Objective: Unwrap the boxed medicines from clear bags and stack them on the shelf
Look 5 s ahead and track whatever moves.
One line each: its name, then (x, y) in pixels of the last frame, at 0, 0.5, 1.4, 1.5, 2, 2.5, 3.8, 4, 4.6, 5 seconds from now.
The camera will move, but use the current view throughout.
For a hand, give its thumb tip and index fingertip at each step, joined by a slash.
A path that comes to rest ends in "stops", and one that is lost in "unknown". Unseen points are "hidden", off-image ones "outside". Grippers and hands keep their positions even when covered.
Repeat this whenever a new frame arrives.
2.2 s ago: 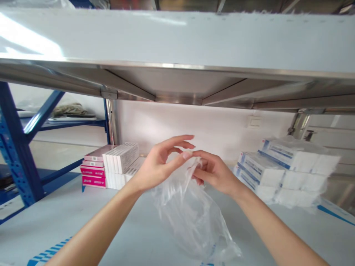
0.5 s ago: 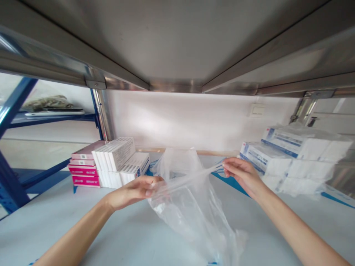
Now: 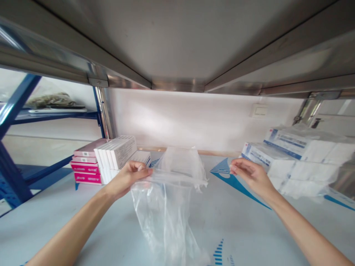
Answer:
clear plastic bag: (165, 214) (184, 198) (184, 178) (184, 180) (183, 174) (183, 168) (186, 179) (192, 201) (187, 209) (188, 208)
left hand: (155, 170)/(136, 178) (148, 158)/(160, 151) (169, 173)/(167, 174) (174, 181)/(165, 178) (165, 173)/(162, 190) (159, 174)/(158, 174) (154, 174)/(161, 170) (162, 185)/(169, 184) (169, 183)/(165, 167) (168, 183)/(164, 168)
right hand: (229, 167)/(230, 169) (210, 168)/(210, 173) (200, 193)/(205, 199) (200, 192)/(205, 199) (212, 176)/(213, 175) (225, 165)/(224, 165) (217, 178)/(215, 181) (219, 168)/(219, 172) (208, 196)/(204, 180) (208, 190)/(205, 176)

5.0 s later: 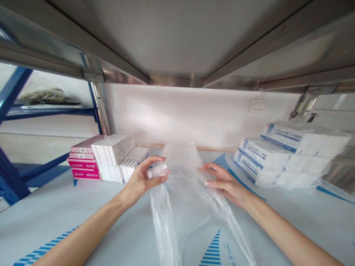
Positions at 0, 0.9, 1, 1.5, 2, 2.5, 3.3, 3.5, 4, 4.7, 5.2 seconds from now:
clear plastic bag: (186, 199) (185, 164) (181, 153) (179, 155) (180, 158) stops
clear plastic bag: (264, 151) (264, 151) (264, 151) (264, 151) (264, 151) (264, 151) (264, 151) (264, 151) (264, 151) (260, 148) (244, 151)
bundle of white and blue medicine boxes: (264, 154) (264, 154) (264, 154) (264, 154) (264, 154) (264, 154) (264, 154) (264, 154) (264, 154) (262, 152) (246, 155)
left hand: (167, 176)/(163, 162) (167, 141)/(158, 141) (168, 130)/(164, 134) (165, 145)/(166, 138) (180, 155)/(177, 147) (178, 153)/(176, 149) (190, 196)/(196, 191) (186, 200)/(192, 194) (196, 187)/(203, 183) (199, 197)/(207, 191) (199, 195)/(208, 187)
right hand: (206, 182)/(203, 169) (204, 156)/(203, 147) (199, 149)/(198, 139) (192, 152)/(194, 145) (180, 156)/(186, 148) (184, 150)/(185, 148) (221, 173)/(216, 172) (229, 176)/(224, 175) (235, 179)/(228, 179) (259, 157)/(264, 148) (249, 160)/(250, 148)

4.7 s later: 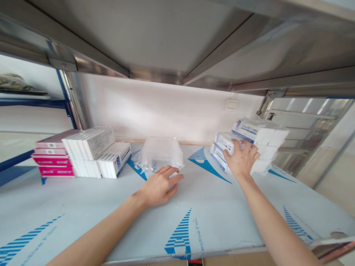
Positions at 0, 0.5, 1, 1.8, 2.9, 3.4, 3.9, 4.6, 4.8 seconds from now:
clear plastic bag: (229, 141) (217, 144) (187, 152) (174, 181) (171, 180) (172, 179) (170, 181) (168, 186) (165, 187)
bundle of white and blue medicine boxes: (230, 145) (218, 147) (187, 157) (173, 185) (172, 183) (169, 179) stops
left hand: (175, 184)/(183, 179) (175, 183)/(183, 176) (170, 170)/(168, 143) (162, 193)/(171, 170) (152, 172)/(148, 166) (160, 175)/(149, 192) (155, 182)/(145, 195) (154, 191)/(151, 183) (152, 195)/(149, 184)
right hand: (227, 149)/(232, 141) (220, 152)/(221, 141) (196, 165)/(201, 147) (188, 186)/(182, 165) (182, 182)/(194, 173) (189, 176)/(188, 184) (175, 197)/(189, 209) (185, 199)/(175, 173) (180, 195)/(172, 172)

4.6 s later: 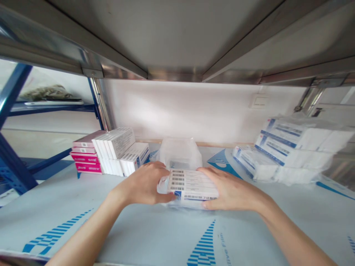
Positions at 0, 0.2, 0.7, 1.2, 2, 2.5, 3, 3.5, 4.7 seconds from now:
clear plastic bag: (189, 192) (186, 193) (186, 181) (187, 184) (187, 184) (187, 184) (187, 184) (187, 184) (197, 185)
bundle of white and blue medicine boxes: (192, 185) (191, 187) (215, 150) (202, 149) (125, 160) (139, 137) (121, 142) (117, 143) (128, 144)
left hand: (174, 197)/(171, 187) (172, 201)/(169, 188) (172, 172)/(165, 178) (180, 172)/(165, 133) (125, 185)/(118, 154) (105, 147)/(108, 134) (104, 153)/(110, 139) (108, 157)/(113, 139) (199, 154)/(189, 141)
right hand: (208, 209)/(196, 178) (202, 204)/(193, 177) (224, 151)/(214, 149) (207, 165)/(217, 136) (144, 175)/(149, 129) (143, 136)/(161, 132) (122, 150)/(127, 137) (126, 153)/(123, 137) (200, 158)/(196, 154)

